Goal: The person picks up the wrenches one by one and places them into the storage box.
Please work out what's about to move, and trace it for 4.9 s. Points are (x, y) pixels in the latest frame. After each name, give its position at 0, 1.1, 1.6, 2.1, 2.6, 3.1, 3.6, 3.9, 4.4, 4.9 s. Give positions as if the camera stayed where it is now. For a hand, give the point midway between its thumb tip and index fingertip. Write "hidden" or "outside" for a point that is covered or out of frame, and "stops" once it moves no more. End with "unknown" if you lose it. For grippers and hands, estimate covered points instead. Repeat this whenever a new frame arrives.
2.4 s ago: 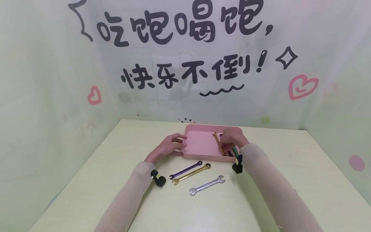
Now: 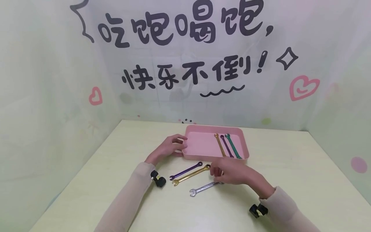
right hand: (207, 179) (205, 186) (209, 188) (210, 190) (211, 191) (209, 189) (208, 189) (208, 189) (210, 187) (210, 183)

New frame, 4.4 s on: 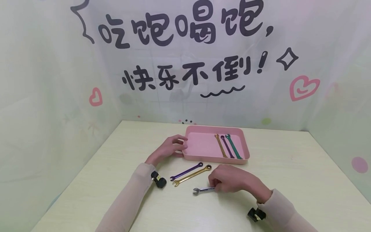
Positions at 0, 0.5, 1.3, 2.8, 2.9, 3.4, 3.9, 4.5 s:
silver open-ended wrench: (212, 189) (213, 183) (215, 174) (220, 152) (220, 152) (222, 147) (221, 146) (219, 140)
right hand: (210, 187) (211, 183) (211, 175) (215, 154) (215, 153) (216, 150) (214, 148) (212, 138)

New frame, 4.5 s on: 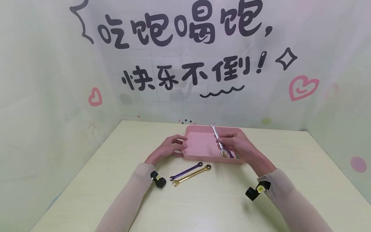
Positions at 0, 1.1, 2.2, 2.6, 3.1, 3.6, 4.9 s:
silver open-ended wrench: (219, 140) (215, 130) (215, 134) (214, 140) (214, 145) stops
right hand: (211, 138) (208, 129) (208, 135) (208, 139) (208, 144) (207, 144) (197, 154)

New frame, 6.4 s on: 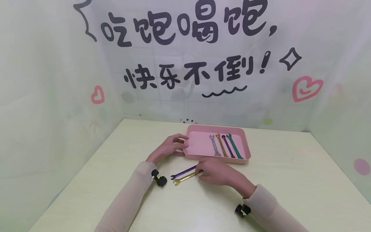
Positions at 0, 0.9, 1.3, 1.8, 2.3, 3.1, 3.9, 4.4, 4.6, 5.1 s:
long gold ratchet wrench: (193, 175) (194, 177) (197, 181) (198, 181) (198, 182) (198, 183) (199, 178) (200, 173) (201, 171) (204, 162)
right hand: (192, 176) (193, 178) (194, 179) (196, 181) (196, 182) (196, 181) (197, 178) (197, 174) (197, 172) (199, 163)

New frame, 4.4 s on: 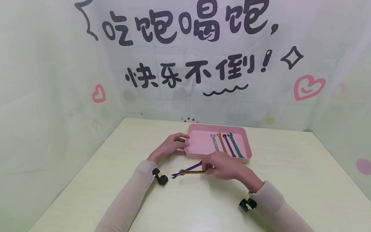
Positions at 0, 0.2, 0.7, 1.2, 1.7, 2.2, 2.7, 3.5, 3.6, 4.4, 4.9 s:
long gold ratchet wrench: (202, 172) (202, 170) (205, 160) (210, 148) (215, 143) (216, 142) (219, 139) (219, 140) (218, 140) (213, 136) (210, 134)
right hand: (199, 172) (198, 171) (201, 162) (206, 152) (209, 146) (211, 144) (213, 141) (213, 142) (213, 142) (208, 139) (204, 137)

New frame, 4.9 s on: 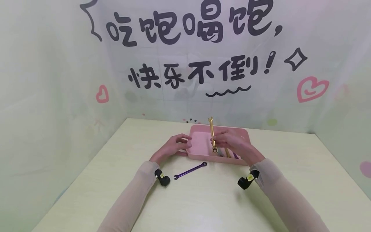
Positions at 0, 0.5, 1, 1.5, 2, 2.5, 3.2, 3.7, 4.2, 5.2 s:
long gold ratchet wrench: (213, 135) (212, 134) (211, 133) (211, 133) (211, 134) (211, 137) (211, 143) (211, 144) stops
right hand: (207, 138) (206, 136) (206, 135) (206, 135) (205, 136) (206, 139) (207, 143) (207, 145) (206, 148) (192, 155)

